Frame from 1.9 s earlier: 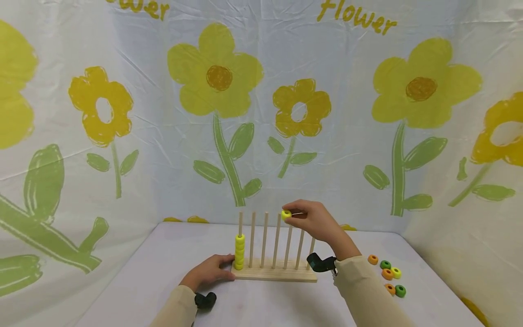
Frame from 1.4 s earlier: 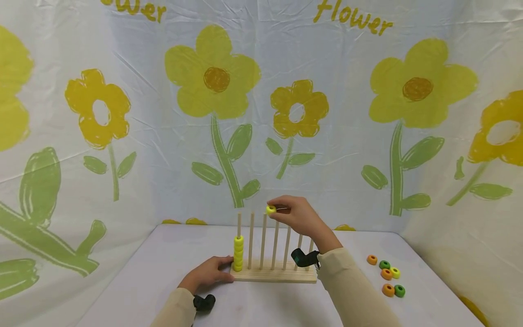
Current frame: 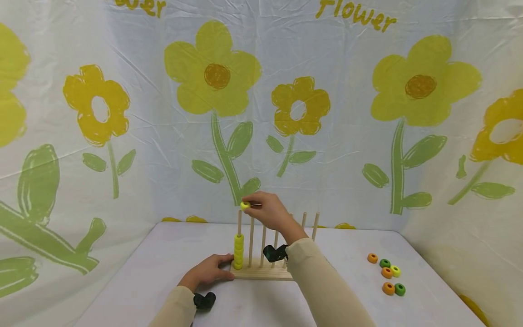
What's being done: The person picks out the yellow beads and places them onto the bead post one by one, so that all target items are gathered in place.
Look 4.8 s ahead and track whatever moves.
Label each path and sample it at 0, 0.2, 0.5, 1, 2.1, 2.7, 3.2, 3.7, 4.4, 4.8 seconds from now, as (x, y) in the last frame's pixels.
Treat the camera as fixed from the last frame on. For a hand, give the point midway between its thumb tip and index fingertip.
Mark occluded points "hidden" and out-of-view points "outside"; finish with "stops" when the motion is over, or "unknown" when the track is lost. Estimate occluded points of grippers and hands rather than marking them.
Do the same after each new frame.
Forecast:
yellow bead: (245, 205) (243, 206) (240, 207) (240, 207) (239, 232) stops
right hand: (243, 206) (241, 207) (239, 207) (238, 209) (240, 210) (254, 209) (268, 206) (287, 203) (319, 206) (333, 213)

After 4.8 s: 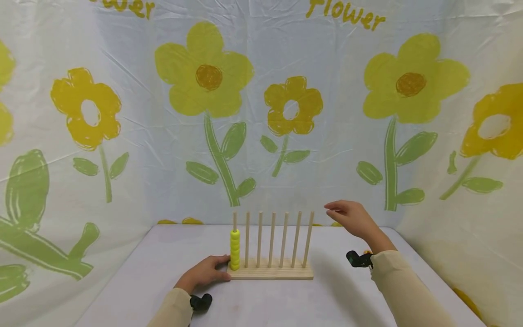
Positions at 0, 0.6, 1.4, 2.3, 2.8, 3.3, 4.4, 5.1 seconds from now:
yellow bead: (390, 267) (390, 267) (390, 267) (390, 267) (389, 266) (389, 265) (378, 250) (363, 239)
right hand: (328, 212) (349, 227) (374, 246) (390, 264) (392, 271) (391, 270) (378, 252) (362, 242)

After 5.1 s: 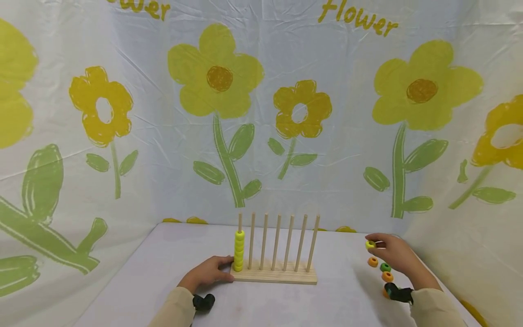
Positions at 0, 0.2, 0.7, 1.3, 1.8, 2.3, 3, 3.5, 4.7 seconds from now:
yellow bead: (370, 244) (366, 242) (354, 237) (341, 227) (328, 221) (315, 217) (294, 212) (278, 210) (254, 208)
right hand: (368, 248) (364, 245) (353, 239) (342, 229) (328, 224) (314, 221) (293, 214) (277, 211) (252, 209)

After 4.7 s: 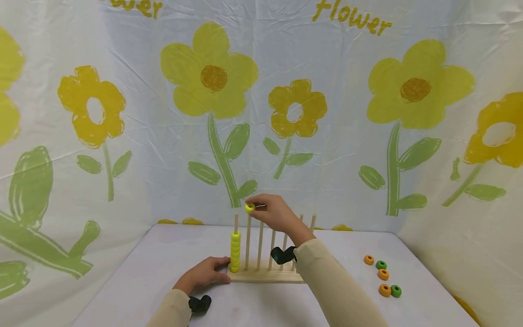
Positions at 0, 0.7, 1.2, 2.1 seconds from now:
yellow bead: (250, 208) (240, 211) (237, 211) (235, 230)
right hand: (248, 209) (238, 212) (236, 212) (235, 215)

